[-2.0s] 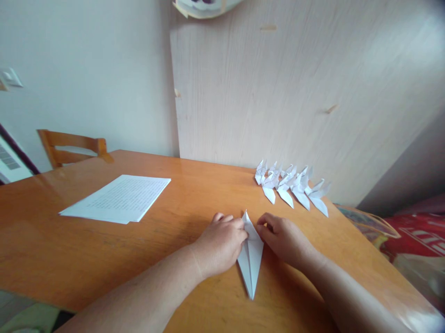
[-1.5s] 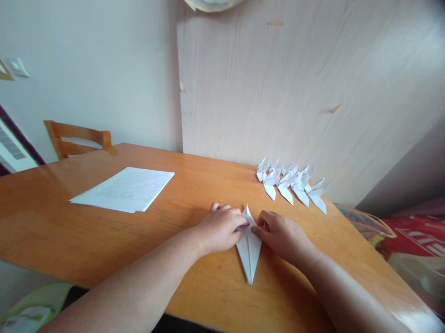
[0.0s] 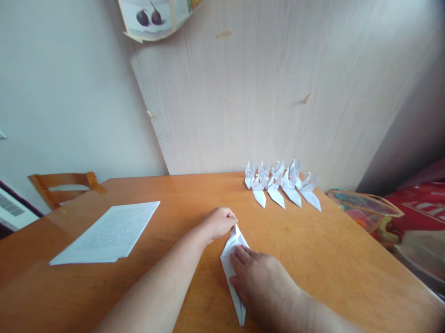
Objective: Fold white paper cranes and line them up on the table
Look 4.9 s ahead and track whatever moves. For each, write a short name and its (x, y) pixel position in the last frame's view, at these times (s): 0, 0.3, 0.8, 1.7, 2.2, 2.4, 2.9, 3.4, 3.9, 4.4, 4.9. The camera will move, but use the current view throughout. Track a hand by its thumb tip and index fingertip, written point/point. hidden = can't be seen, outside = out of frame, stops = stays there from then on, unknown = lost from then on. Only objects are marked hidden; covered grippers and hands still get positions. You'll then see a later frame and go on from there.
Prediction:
left hand: (236, 224)/(235, 226) (234, 222)/(235, 223) (236, 223)/(235, 215) (235, 222)/(233, 213) (241, 233)/(234, 212) (240, 240)/(233, 210) (240, 235)/(231, 211) (239, 227)/(233, 213) (240, 232)/(232, 212) (238, 226)/(229, 211) (232, 219)/(227, 212)
right hand: (236, 283)/(239, 281) (240, 287)/(239, 283) (243, 293)/(240, 285) (239, 290)/(237, 279) (241, 292)/(239, 282) (240, 293)/(239, 281) (242, 292)/(241, 283) (242, 292)/(240, 285) (243, 293)/(241, 285) (243, 295)/(240, 286) (241, 288)/(241, 284)

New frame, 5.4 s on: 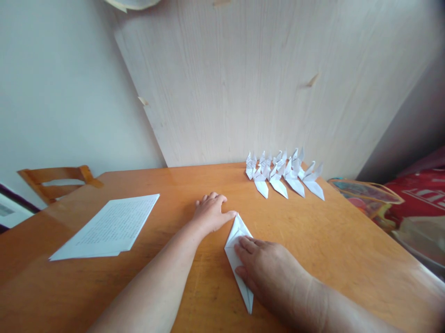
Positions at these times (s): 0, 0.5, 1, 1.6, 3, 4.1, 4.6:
partly folded white paper crane: (236, 253) (240, 252) (246, 249) (260, 230) (257, 233) (249, 222) (248, 223)
left hand: (235, 212)/(227, 203) (226, 207)/(228, 208) (238, 214)/(238, 217) (236, 195)/(235, 199) (242, 201)/(239, 207) (230, 201)/(226, 202) (227, 206)/(225, 207)
right hand: (244, 275)/(246, 273) (249, 239)/(246, 247) (242, 231)/(249, 231) (257, 211)/(259, 203) (249, 226)/(244, 222) (251, 230)/(251, 211) (261, 225)/(256, 208)

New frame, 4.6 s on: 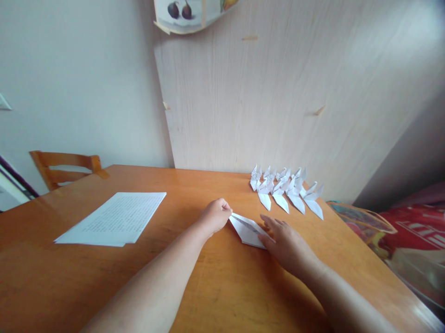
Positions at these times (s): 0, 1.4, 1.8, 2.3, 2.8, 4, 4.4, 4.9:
partly folded white paper crane: (250, 231) (237, 223) (233, 221) (252, 226) (247, 232) (246, 229) (263, 218) (252, 235)
left hand: (232, 213)/(230, 213) (273, 239)/(261, 219) (268, 237)/(261, 219) (262, 232)/(254, 215) (240, 218)/(234, 205) (230, 203)/(227, 198) (234, 198)/(234, 204) (248, 221)/(245, 208)

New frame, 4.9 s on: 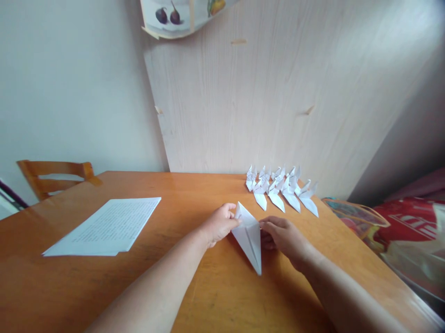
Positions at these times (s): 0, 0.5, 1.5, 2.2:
partly folded white paper crane: (248, 236) (243, 248) (240, 252) (236, 250)
left hand: (243, 222)/(241, 209) (241, 223)/(244, 225) (225, 260)/(241, 263) (221, 251)/(239, 251)
right hand: (261, 224)/(259, 228) (266, 220)/(265, 226) (258, 232)/(256, 236) (261, 242)/(262, 247)

